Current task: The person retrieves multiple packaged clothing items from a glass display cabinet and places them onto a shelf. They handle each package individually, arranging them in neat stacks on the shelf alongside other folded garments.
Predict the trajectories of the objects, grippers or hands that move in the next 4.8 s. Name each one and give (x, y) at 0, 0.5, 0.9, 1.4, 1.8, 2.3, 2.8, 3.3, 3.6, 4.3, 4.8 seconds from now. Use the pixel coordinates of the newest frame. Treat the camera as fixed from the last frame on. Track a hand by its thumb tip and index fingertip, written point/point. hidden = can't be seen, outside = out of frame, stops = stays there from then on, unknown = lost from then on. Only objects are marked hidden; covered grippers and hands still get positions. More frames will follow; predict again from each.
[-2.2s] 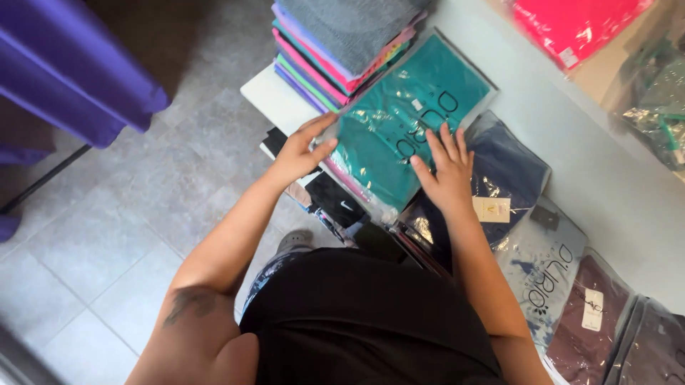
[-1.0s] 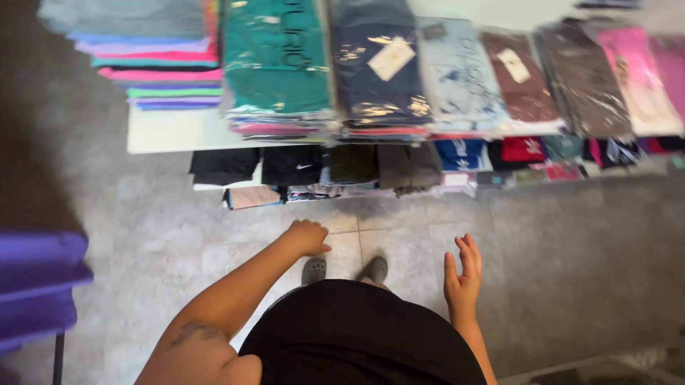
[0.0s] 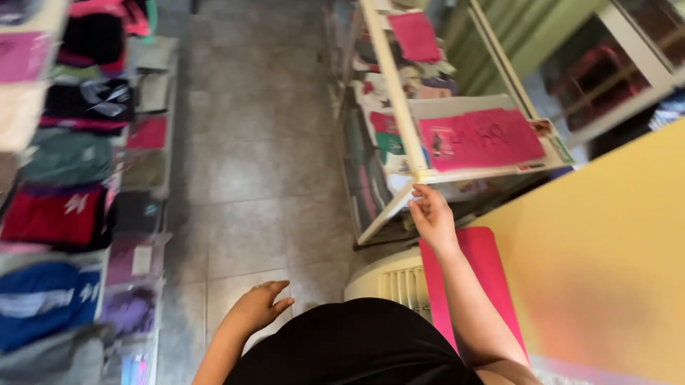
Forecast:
pink garment in clear plastic bag: (477, 137) (481, 134) (443, 133) (418, 154) (414, 128) (424, 106) (414, 124) (369, 195) (326, 219) outside outside
left hand: (291, 301)/(287, 283) (346, 208)/(351, 205) (390, 117)/(399, 137) (390, 123)/(390, 123) (372, 97)/(387, 63) (359, 74)/(369, 45) (337, 87)/(340, 74) (294, 196)/(306, 194) (260, 257)/(256, 247) outside outside
right hand: (411, 202)/(414, 187) (430, 167)/(439, 160) (387, 144)/(392, 142) (475, 156)/(495, 151) (477, 159)/(501, 135) (489, 144)/(527, 122) (497, 153)/(512, 146) (442, 155)/(446, 144) (387, 163)/(384, 142) (189, 328)/(172, 318) outside

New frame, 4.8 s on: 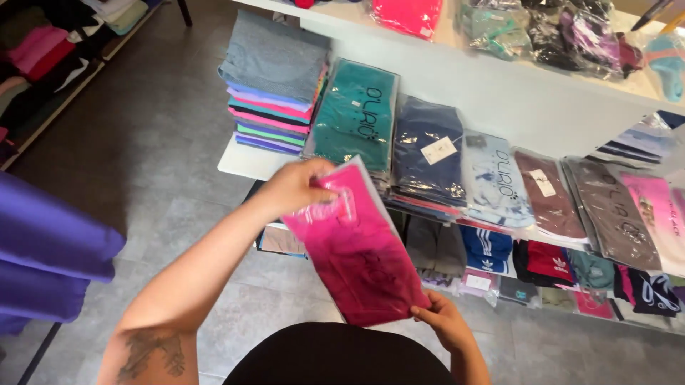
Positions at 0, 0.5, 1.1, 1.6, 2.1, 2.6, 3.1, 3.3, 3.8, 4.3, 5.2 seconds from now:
pink garment in clear plastic bag: (355, 246) (362, 167) (365, 135) (362, 127) (361, 127) (361, 131) (360, 127) (360, 133) stops
left hand: (334, 199)/(337, 182) (376, 92)/(385, 79) (378, 79)/(387, 69) (397, 96)/(395, 82) (397, 101)/(396, 84) (396, 103)/(396, 84) unknown
right hand: (412, 310)/(411, 301) (387, 228)/(387, 226) (390, 168)/(371, 197) (343, 151)/(334, 135) (338, 166)/(323, 140) (338, 168)/(322, 144) (338, 170)/(321, 146) (338, 171)/(322, 146) (338, 172)/(322, 149) (337, 174)/(321, 152) (338, 177)/(322, 157)

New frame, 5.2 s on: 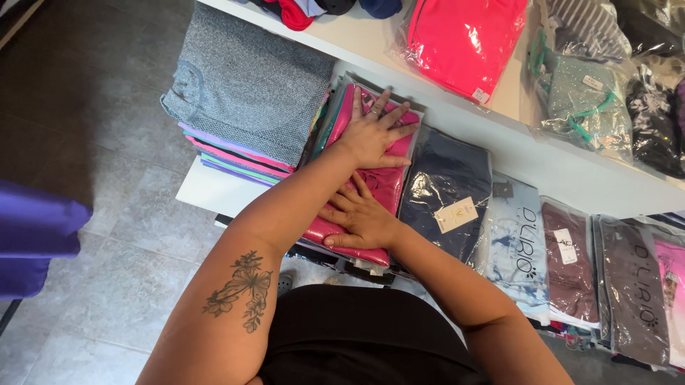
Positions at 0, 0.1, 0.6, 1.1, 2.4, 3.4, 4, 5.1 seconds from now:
pink garment in clear plastic bag: (362, 173) (363, 174) (360, 169) (357, 176) (379, 157) hidden hidden hidden
folded gray knit garment: (250, 86) (250, 86) (250, 86) (250, 86) (280, 180) outside outside outside
left hand: (410, 165)/(418, 127) (410, 166)/(418, 127) (411, 157)/(415, 119) (412, 162)/(417, 123) (272, 313)/(287, 275) outside outside outside
right hand: (326, 243)/(309, 208) (325, 244)/(309, 209) (323, 245)/(310, 206) (329, 247)/(319, 202) (314, 166)/(298, 154) outside outside outside

